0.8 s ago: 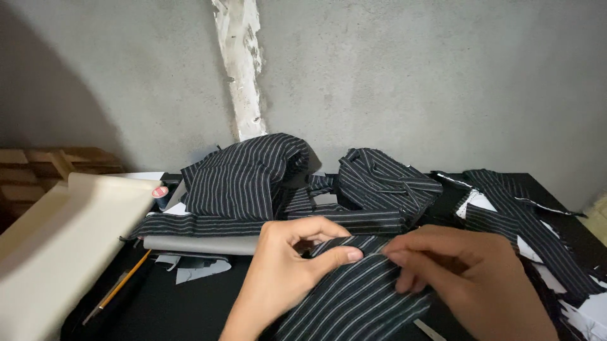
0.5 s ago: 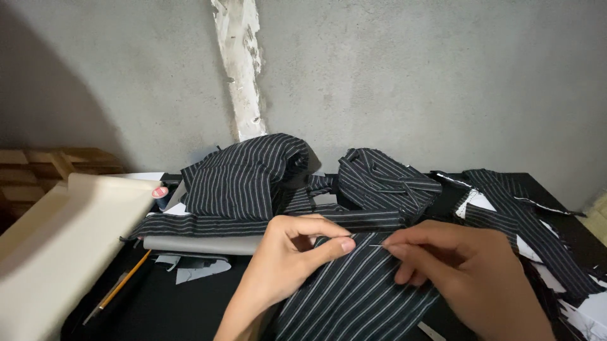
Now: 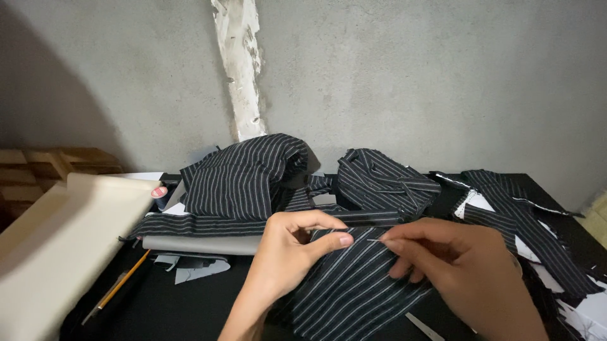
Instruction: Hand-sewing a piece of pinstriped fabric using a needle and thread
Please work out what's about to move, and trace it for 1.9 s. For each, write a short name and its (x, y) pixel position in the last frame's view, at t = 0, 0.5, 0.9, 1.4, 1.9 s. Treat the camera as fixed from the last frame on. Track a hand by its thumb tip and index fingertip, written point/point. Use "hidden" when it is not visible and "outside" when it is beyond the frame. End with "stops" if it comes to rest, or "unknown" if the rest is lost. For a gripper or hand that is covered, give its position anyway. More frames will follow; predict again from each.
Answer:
dark pinstriped fabric piece: (351, 282) (349, 279) (358, 263) (355, 273) (351, 274)
sewing needle with thread: (375, 240) (378, 237) (399, 216) (381, 236) (385, 228)
left hand: (353, 238)/(351, 235) (349, 229)/(348, 228) (352, 252)/(353, 220) (342, 226)/(341, 187) (348, 236)/(346, 197)
right hand: (394, 243)/(382, 240) (393, 242)/(381, 239) (413, 222)/(401, 216) (395, 240)/(382, 234) (400, 231)/(389, 228)

